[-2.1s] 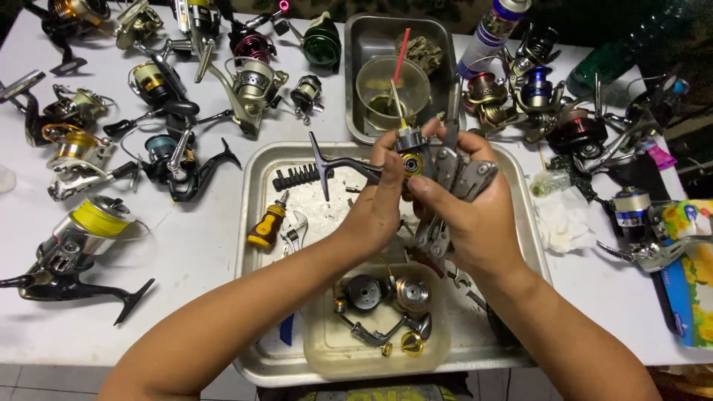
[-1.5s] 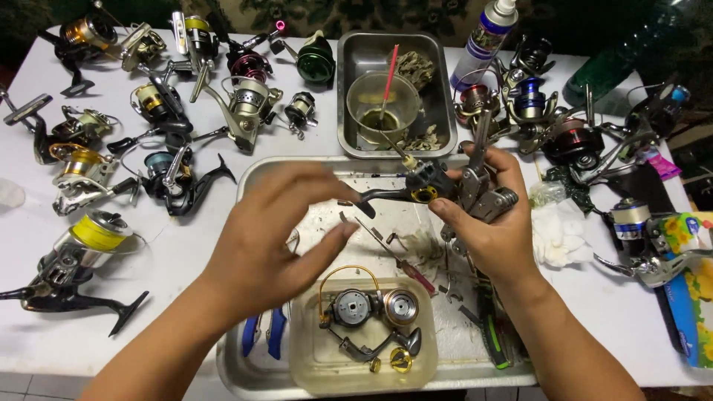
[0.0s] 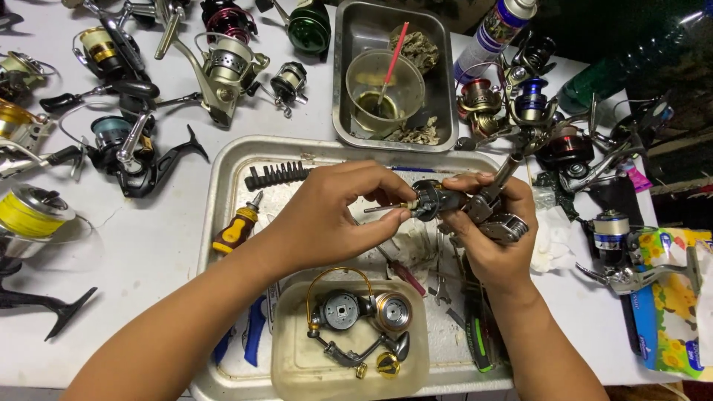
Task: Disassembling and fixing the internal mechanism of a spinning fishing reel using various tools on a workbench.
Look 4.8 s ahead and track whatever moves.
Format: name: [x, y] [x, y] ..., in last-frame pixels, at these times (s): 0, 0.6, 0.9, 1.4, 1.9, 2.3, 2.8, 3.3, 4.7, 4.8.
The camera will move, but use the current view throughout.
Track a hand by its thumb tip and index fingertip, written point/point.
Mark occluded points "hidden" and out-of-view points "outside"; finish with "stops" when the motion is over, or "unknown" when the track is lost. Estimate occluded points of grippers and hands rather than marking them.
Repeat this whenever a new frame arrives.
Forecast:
black and gold spinning reel body: [441, 200] [460, 173] [475, 165] [483, 161] [469, 170] [463, 175] [420, 160] [352, 141] [345, 160] [345, 161]
silver folding multi-tool: [492, 212] [502, 200] [510, 197] [509, 203] [509, 201] [501, 202] [485, 216] [447, 236] [413, 253] [413, 254]
small pale shaft washer: [409, 205] [361, 158] hidden hidden hidden hidden hidden hidden hidden hidden
left hand: [407, 215]/[411, 202] [357, 166]/[359, 159] [307, 195]/[311, 191] [332, 364]/[308, 382] [377, 294]/[371, 283] [476, 244]/[470, 141] [454, 195]/[445, 115] [388, 188]/[372, 110] [387, 204]/[360, 137] [388, 205]/[361, 137]
right hand: [451, 215]/[481, 183] [467, 191]/[510, 161] [485, 179]/[526, 155] [491, 179]/[505, 160] [475, 185]/[521, 161] [468, 190]/[507, 160] [470, 201]/[487, 156] [438, 237]/[434, 194] [400, 273]/[389, 218] [398, 274]/[388, 218]

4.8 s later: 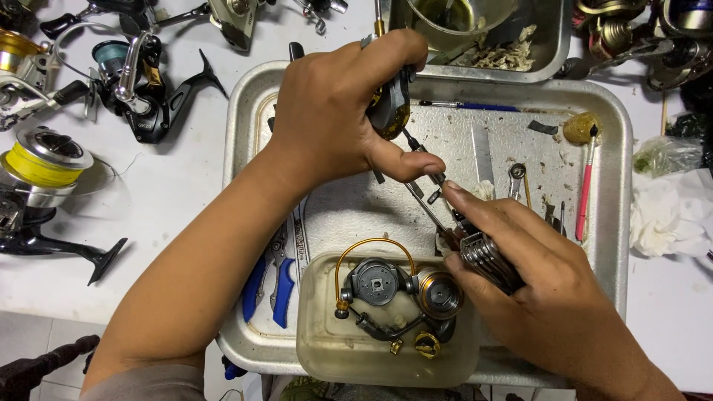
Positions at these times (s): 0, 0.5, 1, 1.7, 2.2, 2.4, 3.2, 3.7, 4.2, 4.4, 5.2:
black and gold spinning reel body: [389, 100] [393, 101] [400, 111] [403, 110] [403, 115] [403, 116] [404, 118] [404, 116] [403, 114] [403, 113] [397, 97]
silver folding multi-tool: [477, 241] [484, 240] [492, 240] [491, 238] [488, 244] [487, 245] [484, 246] [482, 244] [474, 242] [474, 242] [531, 211]
left hand: [447, 168]/[415, 62] [444, 174]/[417, 53] [451, 185]/[430, 72] [452, 188]/[428, 72] [451, 192]/[428, 75] [454, 188]/[425, 77] [457, 186]/[420, 86] [457, 184]/[422, 82] [456, 180]/[420, 82] [454, 179]/[417, 82] [444, 159]/[432, 76]
right hand: [452, 263]/[445, 189] [458, 273]/[458, 176] [462, 266]/[455, 179] [460, 260]/[455, 182] [458, 266]/[454, 187] [460, 259]/[453, 187] [463, 252]/[458, 187] [454, 265]/[458, 185] [467, 255]/[458, 179] [462, 253]/[455, 178] [501, 224]/[526, 141]

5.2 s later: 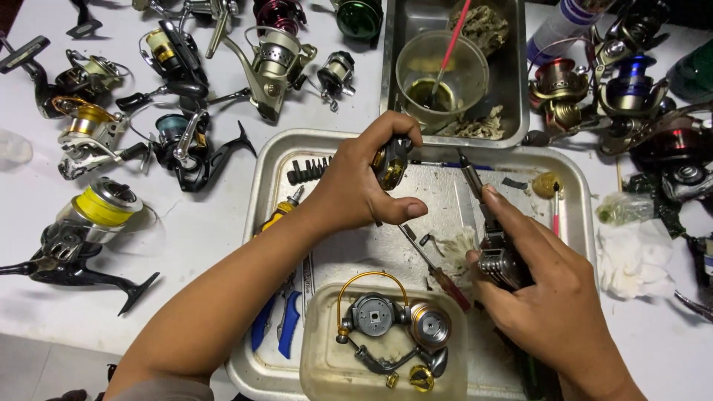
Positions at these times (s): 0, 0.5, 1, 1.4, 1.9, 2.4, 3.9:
black and gold spinning reel body: [391, 162] [388, 147] [389, 144] [390, 147] [389, 146] [376, 137] [390, 153]
silver folding multi-tool: [497, 247] [501, 242] [501, 225] [498, 225] [496, 227] [460, 239] [456, 255]
left hand: [426, 206]/[416, 148] [397, 160]/[413, 139] [391, 150]/[410, 133] [382, 161]/[409, 134] [385, 157]/[410, 133] [369, 150]/[394, 118] [414, 192]/[409, 119]
right hand: [476, 259]/[487, 194] [477, 250]/[494, 184] [474, 241]/[494, 174] [475, 238]/[491, 174] [475, 240]/[489, 175] [431, 263]/[449, 201] [425, 284]/[456, 231]

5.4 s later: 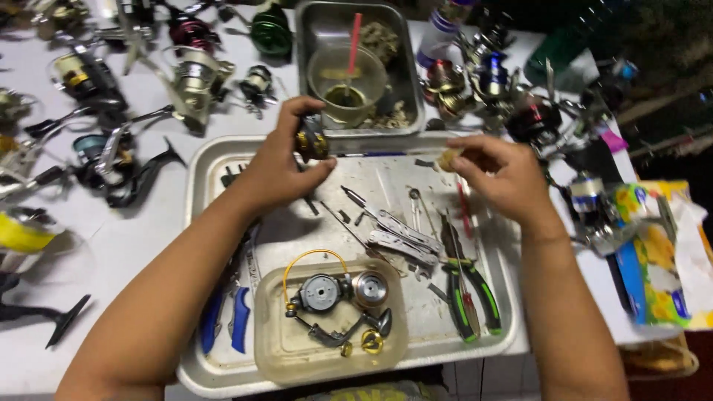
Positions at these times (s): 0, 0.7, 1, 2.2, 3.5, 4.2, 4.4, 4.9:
black and gold spinning reel body: [311, 138] [317, 146] [316, 149] [297, 137] [298, 140] [289, 134] stops
left hand: [335, 173]/[321, 111] [337, 177]/[331, 117] [338, 173]/[332, 109] [323, 161]/[308, 100] [324, 167]/[312, 105] [299, 150]/[304, 109] [270, 130]/[297, 113] [268, 128]/[296, 110]
right hand: [451, 163]/[447, 143] [446, 160]/[442, 147] [443, 163]/[438, 154] stops

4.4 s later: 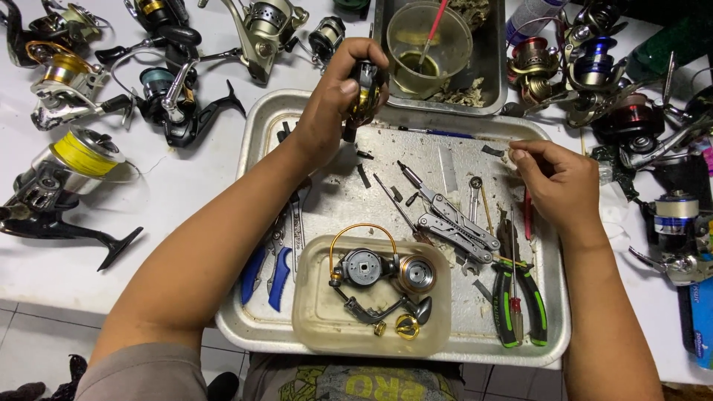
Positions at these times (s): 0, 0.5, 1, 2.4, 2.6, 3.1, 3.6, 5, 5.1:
black and gold spinning reel body: [363, 91] [363, 91] [365, 86] [374, 87] [373, 86] [374, 87] [373, 88] [392, 112] [390, 111]
left hand: [354, 83]/[381, 69] [352, 81]/[380, 66] [367, 91]/[382, 62] [391, 115]/[388, 62] [392, 113]/[388, 62] [391, 114]/[388, 64] [390, 116]/[387, 64] [407, 144]/[403, 52] [404, 147]/[403, 51]

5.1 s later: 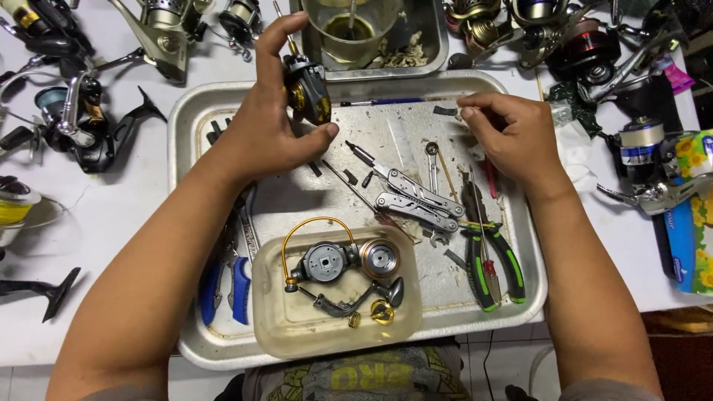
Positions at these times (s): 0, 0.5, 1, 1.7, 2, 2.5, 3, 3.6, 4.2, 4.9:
black and gold spinning reel body: [308, 91] [312, 96] [312, 96] [312, 98] [310, 95] [307, 90] [302, 90] [301, 85] [292, 67] [298, 82]
left hand: [334, 128]/[302, 18] [336, 132]/[311, 26] [336, 132]/[315, 27] [334, 134]/[317, 28] [331, 131]/[317, 28] [330, 139]/[311, 29] [328, 134]/[305, 28] [330, 125]/[313, 50] [317, 107]/[302, 37] [311, 114]/[329, 24]
right hand: [463, 111]/[459, 103] [465, 112]/[459, 104] [465, 112]/[461, 103] [464, 111]/[461, 102] [465, 108]/[461, 100] [471, 100]/[461, 95] [473, 102]/[462, 95] [467, 99]/[458, 94] [466, 99]/[459, 92] [356, 135]/[335, 73]

